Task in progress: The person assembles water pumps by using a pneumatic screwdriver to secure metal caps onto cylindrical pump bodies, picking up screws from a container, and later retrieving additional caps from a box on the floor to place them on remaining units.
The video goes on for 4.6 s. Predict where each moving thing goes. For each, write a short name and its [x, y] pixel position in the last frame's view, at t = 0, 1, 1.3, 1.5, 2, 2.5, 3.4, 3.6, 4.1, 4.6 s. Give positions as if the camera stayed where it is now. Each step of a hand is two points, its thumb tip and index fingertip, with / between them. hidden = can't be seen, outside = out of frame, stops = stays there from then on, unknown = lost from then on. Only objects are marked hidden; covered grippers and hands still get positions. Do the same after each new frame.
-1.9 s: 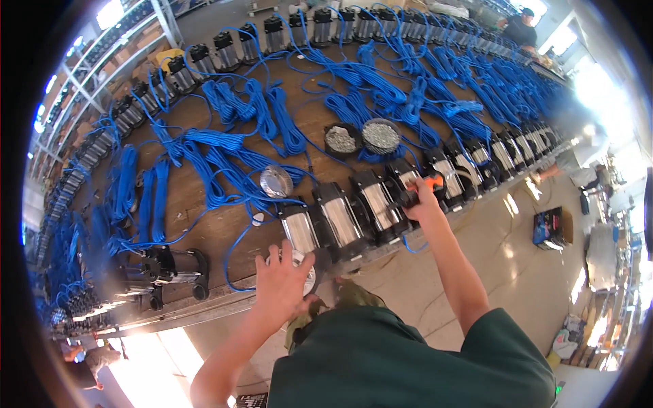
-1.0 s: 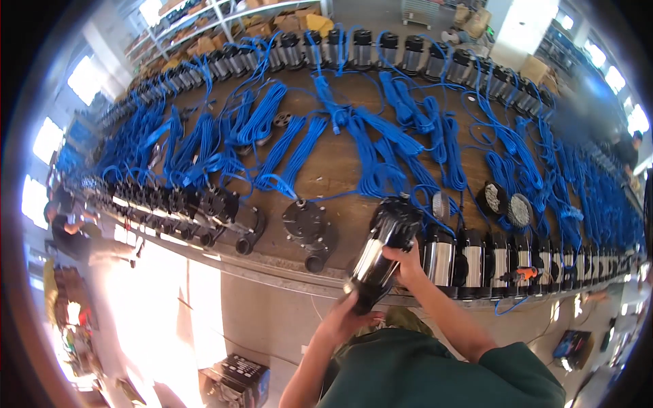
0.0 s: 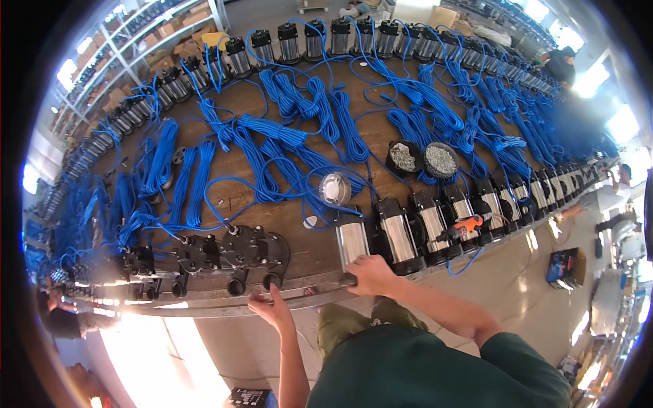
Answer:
black and steel water pump: [353, 243] [386, 290] [384, 287] [381, 287] [387, 291] [385, 290] [384, 288] stops
round black cover plate: hidden hidden hidden [374, 236] [387, 289] [384, 288] stops
left hand: [274, 285]/[264, 290] [330, 274]/[324, 272] [359, 283]/[343, 269] [362, 292]/[342, 277] [405, 312]/[363, 271] [399, 310]/[360, 272] [400, 310]/[359, 275] [386, 313]/[340, 282] [357, 245]/[353, 240] [399, 155]/[417, 166]
right hand: [352, 285]/[355, 271] [417, 260]/[412, 265] [389, 245]/[407, 242] [380, 238]/[391, 229] [409, 285]/[421, 288] [405, 285]/[420, 290] [414, 270]/[427, 270] [440, 167]/[443, 168] [440, 158]/[440, 157] [428, 160]/[425, 157]

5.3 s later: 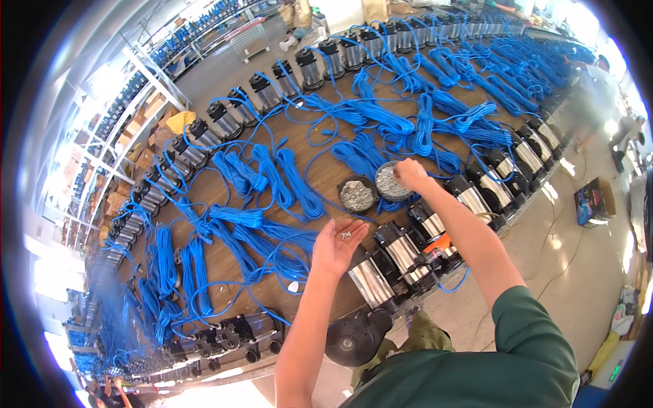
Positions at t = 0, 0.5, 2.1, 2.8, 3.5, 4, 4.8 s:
orange pneumatic screwdriver: [439, 243] [439, 243] [441, 231] [502, 298] [428, 343] [379, 286] [391, 309]
handful of small screws: [345, 236] [346, 245] [351, 292] hidden hidden hidden hidden
left hand: [333, 220]/[350, 223] [329, 229]/[348, 230] [350, 270]/[362, 268] [347, 310]/[357, 316] [322, 336]/[333, 337] [334, 311]/[334, 320] [326, 354]/[330, 350]
right hand: [399, 177]/[399, 176] [396, 179]/[394, 179] [424, 237]/[428, 243] [476, 307]/[475, 275] [372, 362]/[360, 335] [341, 314]/[334, 299] [344, 331]/[334, 314]

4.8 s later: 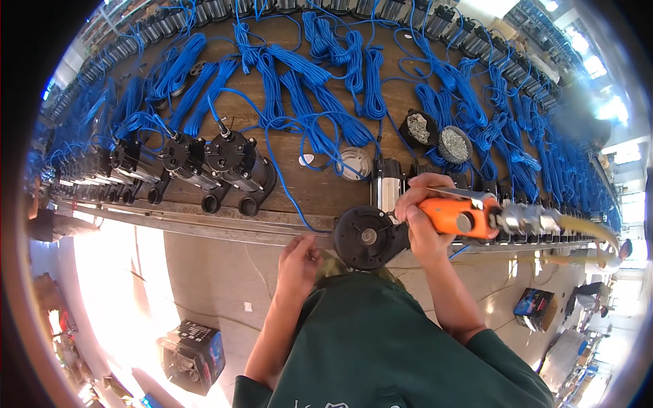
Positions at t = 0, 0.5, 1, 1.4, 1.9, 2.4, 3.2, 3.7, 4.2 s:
orange pneumatic screwdriver: [456, 217] [461, 249] [464, 246] [450, 241] [408, 276] [439, 260] [477, 238] [455, 209] [428, 200]
left hand: [317, 240]/[321, 238] [314, 249]/[327, 250] [332, 253]/[340, 250] [356, 263]/[358, 255] [357, 264]/[356, 246] [312, 244]/[318, 237] [354, 229]/[367, 233] [366, 212]/[368, 210] [355, 202]/[358, 207]
right hand: [406, 210]/[414, 185] [407, 254]/[411, 223] [415, 254]/[416, 220] [404, 250]/[405, 224] [363, 273]/[361, 259] [386, 257]/[387, 232] [431, 239]/[440, 215] [407, 203]/[419, 183] [384, 204]/[386, 184]

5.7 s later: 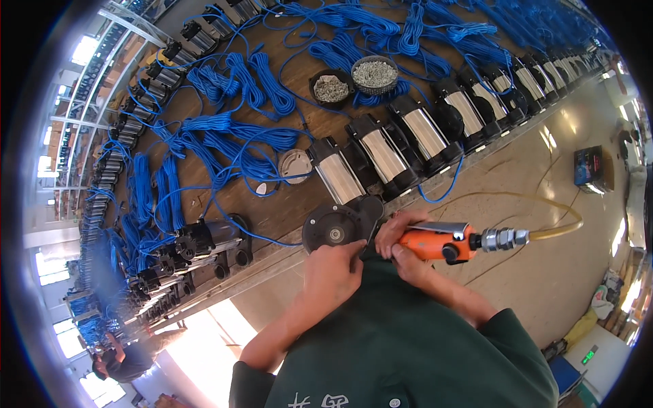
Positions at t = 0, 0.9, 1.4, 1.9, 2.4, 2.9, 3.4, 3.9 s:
orange pneumatic screwdriver: [437, 243] [421, 241] [376, 227] [366, 235] [350, 231] [345, 231] [376, 230] [453, 201]
left hand: [358, 255]/[362, 240] [285, 246]/[297, 240] [294, 249]/[307, 246] [310, 244]/[321, 240] [290, 232]/[297, 234] [295, 233]/[302, 232] [304, 240]/[315, 242] [354, 225]/[358, 217]
right hand: [391, 246]/[400, 225] [373, 246]/[370, 224] [326, 242]/[327, 214] [321, 246]/[322, 223] [312, 240]/[310, 218] [309, 242]/[305, 229] [331, 245]/[331, 209] [403, 207]/[410, 180]

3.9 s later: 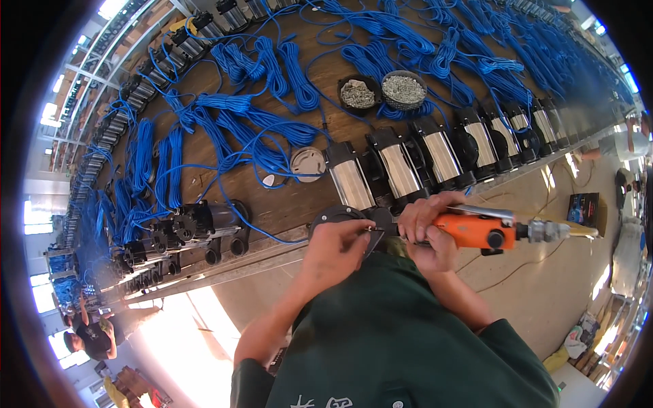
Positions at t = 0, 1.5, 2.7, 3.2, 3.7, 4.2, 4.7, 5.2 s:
orange pneumatic screwdriver: [472, 230] [482, 216] [481, 227] [492, 272] [502, 258] [495, 254] [544, 229] [511, 200]
round slotted metal cap: [307, 164] [344, 223] [351, 233] stops
handful of small screws: hidden hidden hidden hidden [346, 95] [346, 94] [343, 127] [344, 197]
left hand: [367, 235]/[371, 228] [319, 243]/[332, 226] [358, 259]/[352, 199] [357, 102]/[363, 97] [339, 91]/[345, 91] [351, 88]/[350, 89] [336, 115]/[351, 116] [326, 186]/[349, 188]
right hand: [426, 228]/[437, 203] [445, 213]/[451, 193] [451, 225]/[455, 211] [473, 260]/[476, 252] [483, 248]/[484, 239] [472, 247]/[475, 235] [511, 213]/[514, 189] [459, 191]/[462, 157]

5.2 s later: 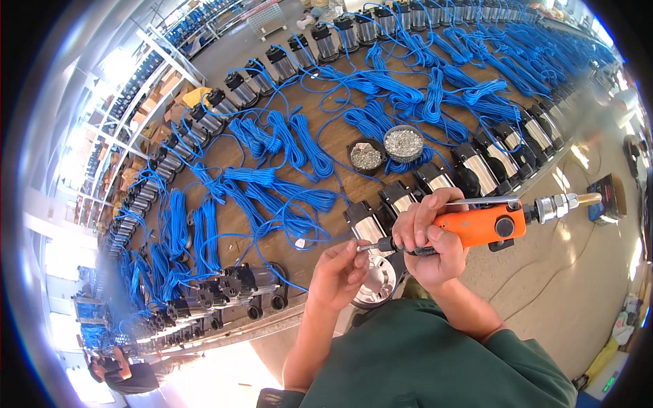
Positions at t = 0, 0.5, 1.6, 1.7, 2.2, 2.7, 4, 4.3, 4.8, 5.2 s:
orange pneumatic screwdriver: [477, 224] [475, 246] [425, 243] [422, 240] [446, 250] [430, 260] [421, 252] [401, 255] [398, 252] [420, 260]
handful of small screws: [362, 248] [376, 248] hidden hidden [324, 294] [349, 295] [355, 275] stops
left hand: [347, 242]/[365, 240] [367, 241]/[375, 252] [366, 290]/[345, 275] [366, 291]/[345, 274] [324, 296]/[323, 284] [335, 294]/[344, 291] [348, 272]/[352, 282] [339, 270]/[350, 269] [318, 279]/[322, 271] [337, 276]/[350, 277]
right hand: [434, 229]/[434, 204] [428, 250]/[435, 227] [390, 254]/[389, 237] [388, 253]/[389, 238] [398, 263]/[401, 242] [390, 277]/[384, 252] [381, 266]/[380, 243] [363, 269]/[361, 251] [364, 267]/[359, 247] [381, 272]/[378, 247]

